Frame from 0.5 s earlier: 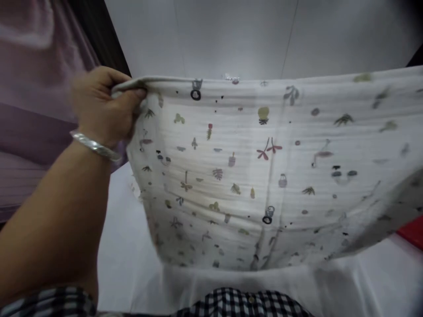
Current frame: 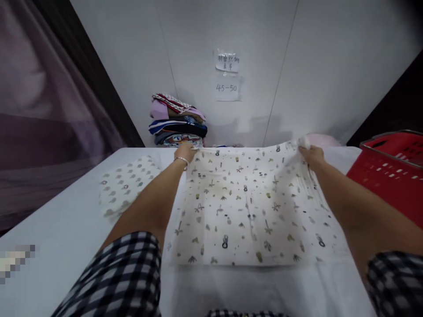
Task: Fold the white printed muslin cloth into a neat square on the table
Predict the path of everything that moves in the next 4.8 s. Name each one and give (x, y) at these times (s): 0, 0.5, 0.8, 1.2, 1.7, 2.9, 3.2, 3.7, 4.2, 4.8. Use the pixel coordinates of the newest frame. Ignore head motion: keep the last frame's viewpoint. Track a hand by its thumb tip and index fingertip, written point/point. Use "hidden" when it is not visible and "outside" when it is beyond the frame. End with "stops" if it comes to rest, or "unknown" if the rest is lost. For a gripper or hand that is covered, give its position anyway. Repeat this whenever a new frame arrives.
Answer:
left hand: (196, 151)/(194, 149) (199, 154)/(193, 150) (191, 178)/(184, 171) (183, 227)/(180, 223) (180, 238)/(177, 243) (181, 255)/(181, 240) (179, 256)/(181, 240) (178, 261)/(177, 238) (176, 255)/(179, 246) (169, 254)/(168, 239)

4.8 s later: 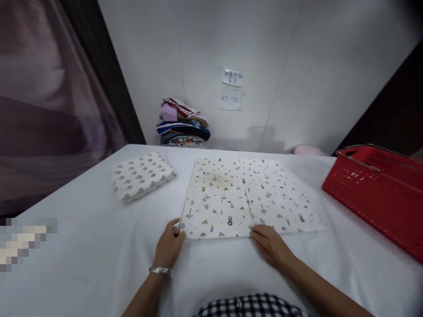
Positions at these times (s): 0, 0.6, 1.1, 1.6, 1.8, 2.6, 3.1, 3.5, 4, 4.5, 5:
white printed muslin cloth: (246, 196) (239, 194) (229, 193) (231, 194) (239, 196) (253, 195) (255, 196) (252, 192) (270, 194) (273, 194) (269, 193)
left hand: (182, 232)/(180, 221) (187, 225)/(181, 229) unknown
right hand: (258, 240)/(248, 232) (277, 233)/(268, 227) (328, 220)/(325, 222) (323, 220)/(323, 221) (318, 219)/(319, 216) (249, 222)/(241, 211) (205, 214)/(205, 212) (267, 182)/(263, 181) (309, 214)/(306, 213) (321, 217)/(318, 215) (310, 227)/(313, 215)

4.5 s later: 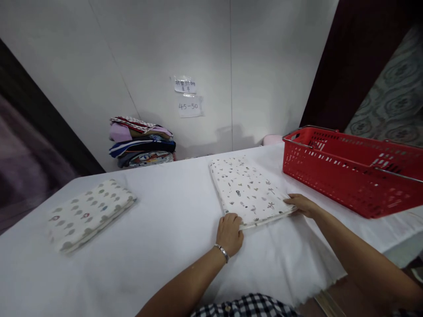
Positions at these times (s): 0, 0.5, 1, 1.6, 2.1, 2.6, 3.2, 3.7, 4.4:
white printed muslin cloth: (247, 189) (243, 191) (217, 207) (216, 206) (214, 203) (214, 203) (209, 203) stops
left hand: (239, 231)/(243, 222) (221, 226)/(227, 225) (171, 223)/(174, 212) (179, 232)/(190, 220) (227, 254)/(227, 242) (199, 252)/(209, 249) (204, 228)/(205, 224) (204, 232)/(206, 230) (199, 235)/(204, 231)
right hand: (282, 201)/(281, 200) (275, 213)/(278, 201) (263, 211)/(259, 206) (263, 176)/(262, 174) (258, 172)/(258, 172) (259, 181)/(258, 180) (245, 212)/(240, 210) (247, 211)/(242, 211) (255, 212)/(248, 212)

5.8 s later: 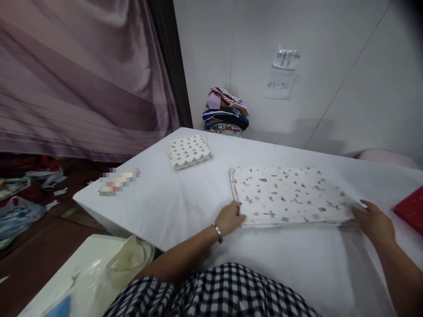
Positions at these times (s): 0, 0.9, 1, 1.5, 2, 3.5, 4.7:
left hand: (242, 216)/(239, 210) (241, 200)/(240, 198) (241, 200)/(240, 198) (233, 183)/(232, 178) (234, 177)/(239, 173) (227, 176)/(231, 177) (226, 186)/(231, 184)

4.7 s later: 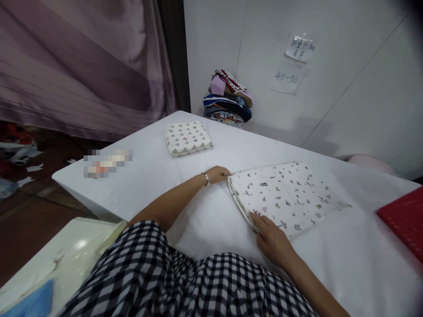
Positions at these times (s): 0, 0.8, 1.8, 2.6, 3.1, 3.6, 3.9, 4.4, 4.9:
white printed muslin cloth: (286, 195) (284, 196) (284, 196) (280, 197) (276, 195) (271, 195) stops
left hand: (227, 178)/(232, 176) (222, 177)/(230, 175) (226, 176)/(228, 176) (226, 179)/(230, 172) (224, 175)/(228, 176) (223, 173)/(229, 171) (222, 172)/(229, 170) (223, 171)/(226, 166) (217, 177)/(223, 173)
right hand: (263, 234)/(250, 213) (264, 236)/(250, 216) (266, 242)/(252, 219) (260, 241)/(253, 226) (258, 235)/(252, 236) (251, 236)/(247, 231) (251, 238)/(248, 228) (255, 238)/(246, 225) (277, 246)/(271, 227)

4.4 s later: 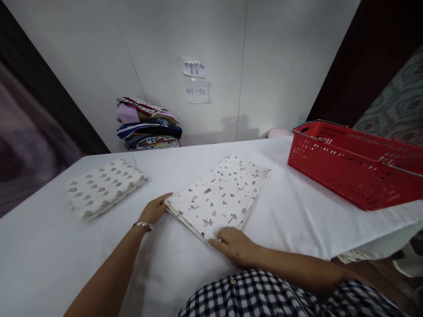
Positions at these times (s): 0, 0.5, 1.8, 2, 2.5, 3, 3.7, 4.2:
white printed muslin cloth: (219, 196) (216, 201) (238, 188) (237, 188) (230, 188) (210, 187) (208, 189) (202, 189)
left hand: (169, 202)/(172, 194) (158, 216)/(167, 206) unknown
right hand: (222, 248)/(209, 242) (234, 244)/(223, 232) (260, 178)/(262, 171) (261, 178)/(262, 170) (256, 185)/(254, 177) (242, 197)/(238, 192) (227, 200)/(222, 197) (227, 177)/(219, 176)

